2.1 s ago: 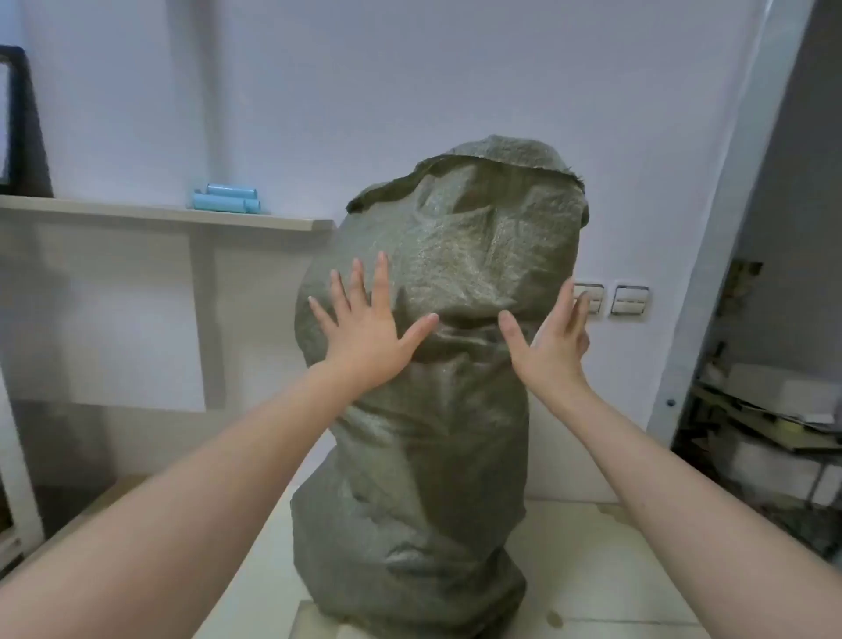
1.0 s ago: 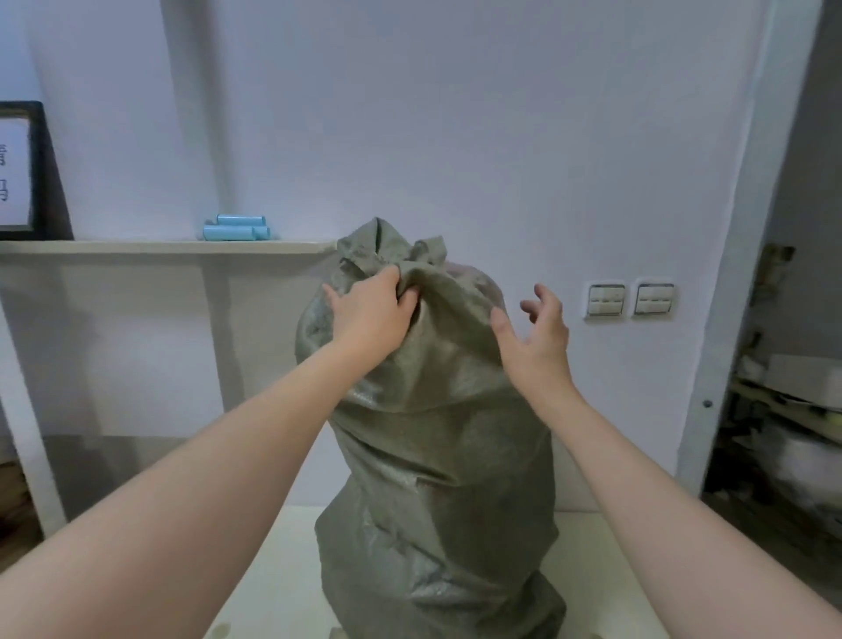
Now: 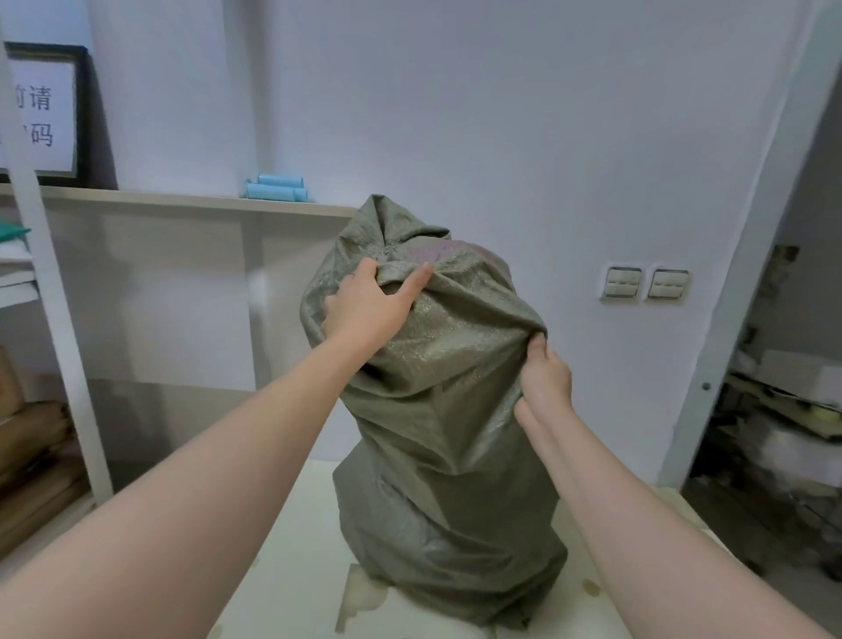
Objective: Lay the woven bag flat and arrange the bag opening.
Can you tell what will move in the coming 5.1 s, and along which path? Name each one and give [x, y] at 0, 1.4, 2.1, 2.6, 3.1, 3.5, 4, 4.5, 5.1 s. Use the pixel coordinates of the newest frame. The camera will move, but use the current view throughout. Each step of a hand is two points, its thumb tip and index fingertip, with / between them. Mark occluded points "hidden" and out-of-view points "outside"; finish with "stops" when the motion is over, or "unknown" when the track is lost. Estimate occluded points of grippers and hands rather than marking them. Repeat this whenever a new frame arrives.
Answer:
gray-green woven bag: [445, 422] [486, 426] [491, 424] [473, 423] [586, 500] [579, 499] [510, 487] [504, 510] [507, 508]
left hand: [437, 254]/[386, 271] [369, 282]/[360, 285] [340, 310]/[338, 307] [297, 328]/[310, 342] [377, 478]/[381, 478] [345, 543]/[353, 546] [324, 503]/[279, 517] [389, 469]/[343, 478] [453, 469]/[434, 446]
right hand: [538, 333]/[518, 341] [506, 274]/[502, 265] [524, 322]/[514, 332] [504, 287]/[493, 306] [509, 369]/[499, 380] [437, 416]/[433, 430] [402, 427]/[401, 438] [501, 426]/[505, 415] [630, 437]/[657, 443]

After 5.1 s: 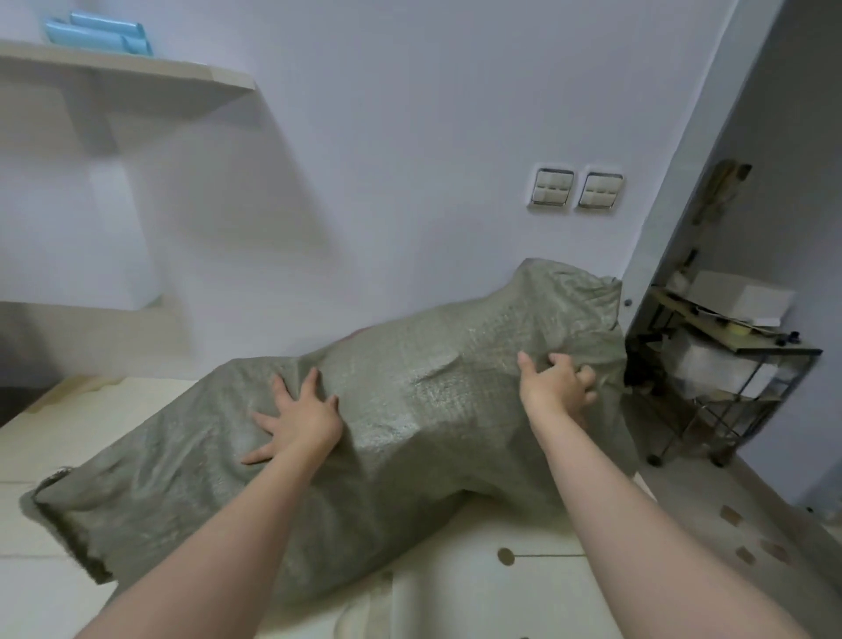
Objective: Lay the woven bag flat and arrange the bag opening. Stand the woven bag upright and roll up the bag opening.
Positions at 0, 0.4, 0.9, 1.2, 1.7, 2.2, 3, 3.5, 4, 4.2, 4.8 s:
gray-green woven bag: [388, 428] [362, 430] [314, 421] [275, 410] [276, 441] [325, 419] [332, 420] [139, 408] outside outside outside
left hand: [332, 391]/[315, 366] [278, 412]/[278, 380] [221, 436]/[222, 395] [180, 452]/[181, 413] [245, 428]/[251, 405] [438, 327]/[405, 304] [360, 310]/[371, 332] outside/[22, 301] outside outside outside
right hand: [523, 353]/[551, 359] [494, 345]/[520, 345] [441, 319]/[454, 319] [295, 301]/[309, 297] [347, 341]/[377, 328] [562, 429]/[571, 472] [543, 381]/[529, 394] [296, 269]/[371, 285] [49, 274]/[197, 269] [53, 284]/[194, 286] [22, 295]/[30, 331]

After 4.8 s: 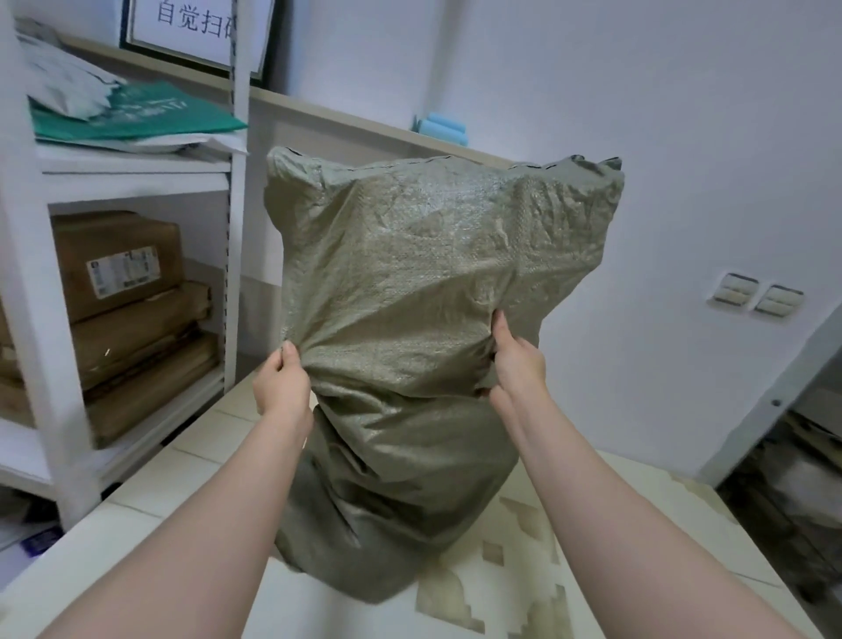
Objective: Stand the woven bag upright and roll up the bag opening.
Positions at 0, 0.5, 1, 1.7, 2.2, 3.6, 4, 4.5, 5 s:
gray-green woven bag: [408, 369] [378, 352] [481, 343] [590, 377] [589, 371] [623, 315] [614, 344] [624, 361] [663, 327]
left hand: [285, 343]/[290, 343] [273, 331]/[301, 362] [405, 347]/[433, 353] [510, 335]/[498, 338] [543, 251]/[472, 277] [542, 152]/[539, 170] [517, 199]/[517, 203] [584, 192]/[553, 223] [673, 117]/[645, 136]
right hand: [494, 311]/[485, 332] [464, 286]/[455, 286] [575, 298]/[564, 299] [672, 324]/[659, 332] [658, 329]/[657, 339] [807, 166]/[784, 172] [794, 187]/[771, 217] [790, 212]/[767, 216] [836, 158]/[805, 171]

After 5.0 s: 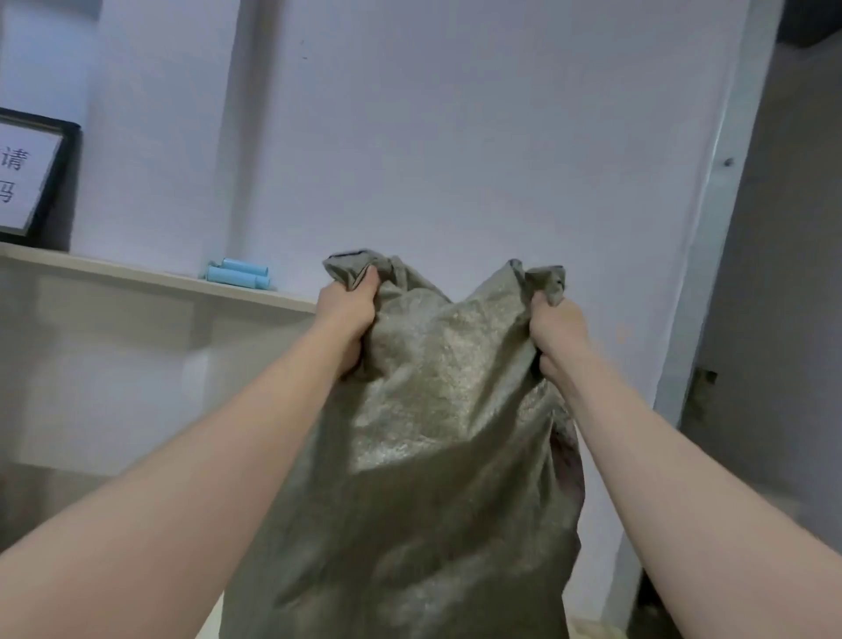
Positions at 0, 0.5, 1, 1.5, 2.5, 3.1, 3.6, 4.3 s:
gray-green woven bag: [428, 481] [421, 516] [441, 471] [419, 482] [425, 497] [414, 518] [419, 529] [416, 515]
left hand: [373, 261]/[369, 277] [385, 273]/[386, 296] [478, 327]/[412, 292] [414, 338]/[405, 347] [423, 351]/[386, 339] [456, 386]/[413, 383] [429, 349]/[416, 365] [475, 394]/[429, 333]
right hand: [538, 287]/[529, 299] [462, 338]/[469, 350] [538, 270]/[542, 261] [425, 340]/[425, 323] [448, 348]/[475, 308] [439, 375]/[473, 378] [458, 356]/[465, 376] [451, 355]/[457, 369]

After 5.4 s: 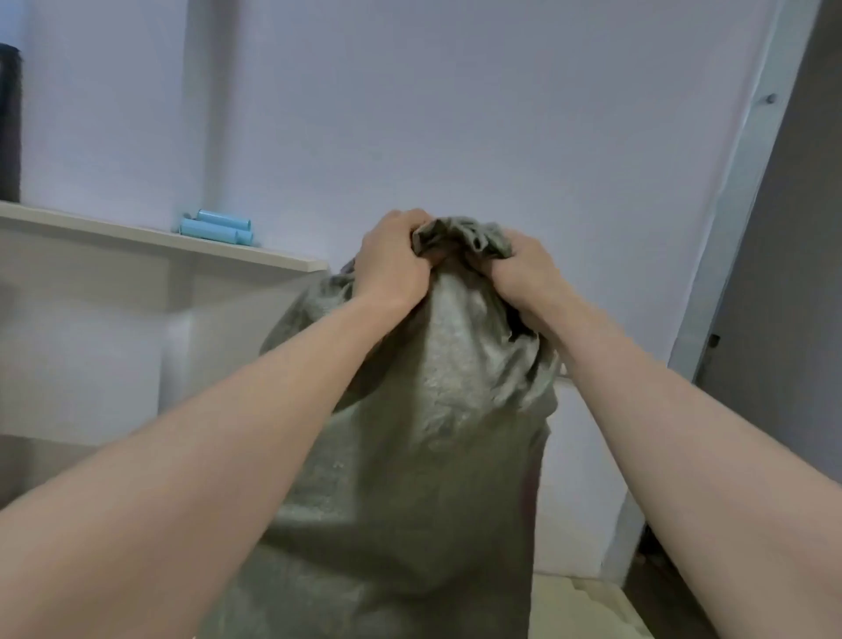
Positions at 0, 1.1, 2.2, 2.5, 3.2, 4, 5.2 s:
gray-green woven bag: [401, 455] [405, 494] [420, 465] [419, 473] [419, 444] [407, 471] [414, 439]
left hand: [444, 238]/[439, 231] [436, 390]/[435, 269] [408, 309]/[454, 278] [462, 352]/[472, 276] [421, 285]/[445, 255] [450, 359]/[444, 273] [418, 248]/[425, 222]
right hand: [469, 247]/[468, 236] [453, 382]/[452, 332] [472, 294]/[475, 286] [480, 346]/[486, 313] [496, 300]/[495, 285] [486, 357]/[488, 316] [482, 293]/[497, 273]

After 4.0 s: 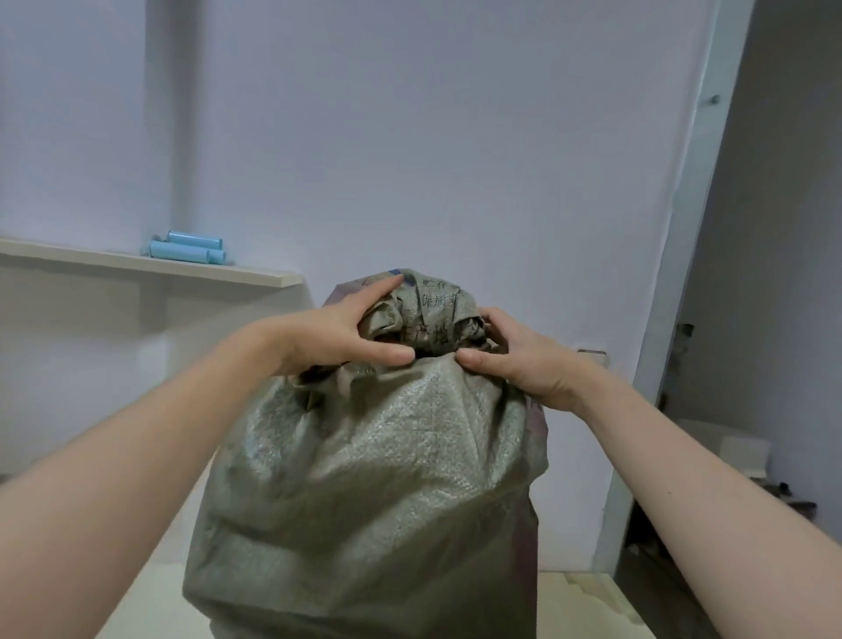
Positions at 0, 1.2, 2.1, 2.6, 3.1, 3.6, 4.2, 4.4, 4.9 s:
gray-green woven bag: [382, 474] [390, 443] [393, 454] [390, 471] [389, 452] [395, 414] [391, 477] [396, 491] [387, 500]
left hand: [416, 363]/[409, 280] [383, 257]/[389, 232] [461, 329]/[397, 252] [436, 335]/[418, 318] [390, 319]/[398, 278] [328, 248]/[363, 214] [425, 367]/[403, 274] [352, 330]/[386, 287] [398, 359]/[380, 287]
right hand: [452, 359]/[455, 319] [448, 297]/[462, 277] [437, 298]/[450, 304] [441, 348]/[445, 328] [506, 299]/[477, 254] [500, 266]/[481, 234] [484, 326]/[462, 295] [462, 307]/[485, 270] [460, 354]/[460, 323]

